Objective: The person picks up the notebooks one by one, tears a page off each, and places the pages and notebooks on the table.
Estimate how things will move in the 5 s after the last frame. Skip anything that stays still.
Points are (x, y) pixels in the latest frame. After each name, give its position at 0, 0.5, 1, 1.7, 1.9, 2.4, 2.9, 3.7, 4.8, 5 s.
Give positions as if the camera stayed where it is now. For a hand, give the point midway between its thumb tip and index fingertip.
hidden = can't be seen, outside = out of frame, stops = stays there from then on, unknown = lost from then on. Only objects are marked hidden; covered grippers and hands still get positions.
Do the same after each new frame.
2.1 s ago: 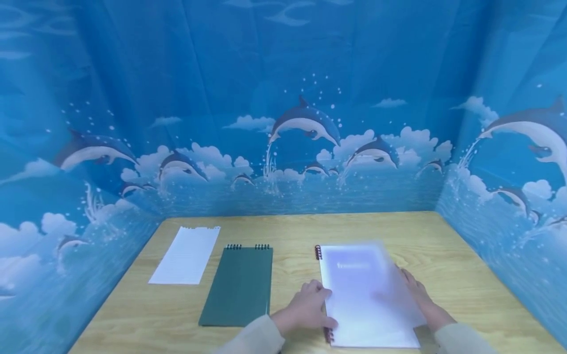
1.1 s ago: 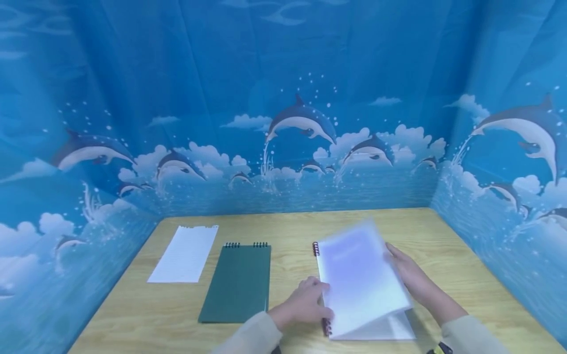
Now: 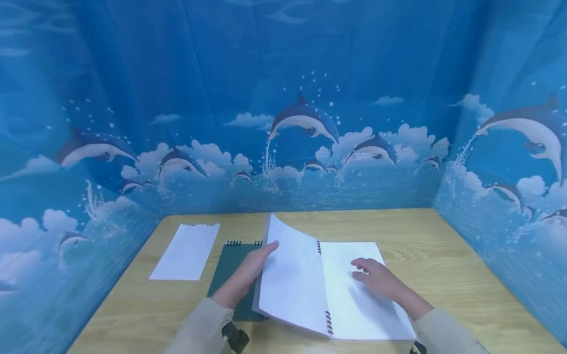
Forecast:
left hand: (274, 246) (258, 275) (254, 279) (256, 276) (264, 273) (309, 270) stops
right hand: (351, 270) (373, 258) (370, 255) (367, 256) (368, 248) (378, 257) (376, 244) (375, 256) (387, 258) (393, 268)

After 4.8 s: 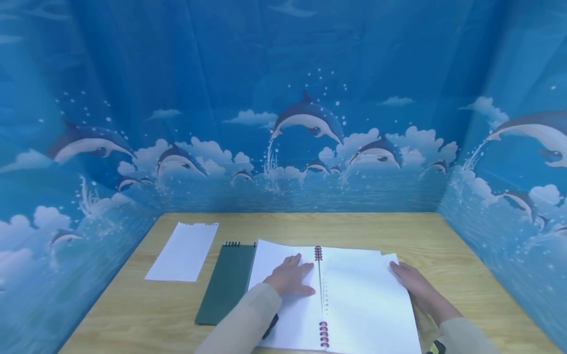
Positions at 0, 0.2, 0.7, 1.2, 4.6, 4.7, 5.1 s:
large white notebook page: (368, 301) (368, 302) (367, 303) (374, 308) hidden (445, 290) (445, 290)
left hand: (312, 278) (312, 278) (317, 306) (318, 309) (240, 280) (239, 282) (244, 282)
right hand: (390, 264) (396, 275) (400, 304) (409, 318) unknown

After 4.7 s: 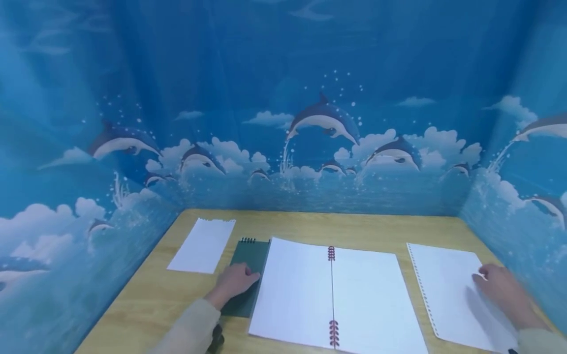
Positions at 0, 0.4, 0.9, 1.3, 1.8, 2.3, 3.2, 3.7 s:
purple and white spiral notebook: (333, 297) (333, 297) (333, 296) (333, 296) (334, 296) (347, 297) (375, 294) (382, 297)
left hand: (253, 276) (259, 277) (263, 275) (265, 268) (277, 251) (309, 238) (346, 277) (347, 294)
right hand: (479, 278) (402, 294) (392, 304) (391, 304) (387, 300) (329, 264) (378, 255) (412, 280)

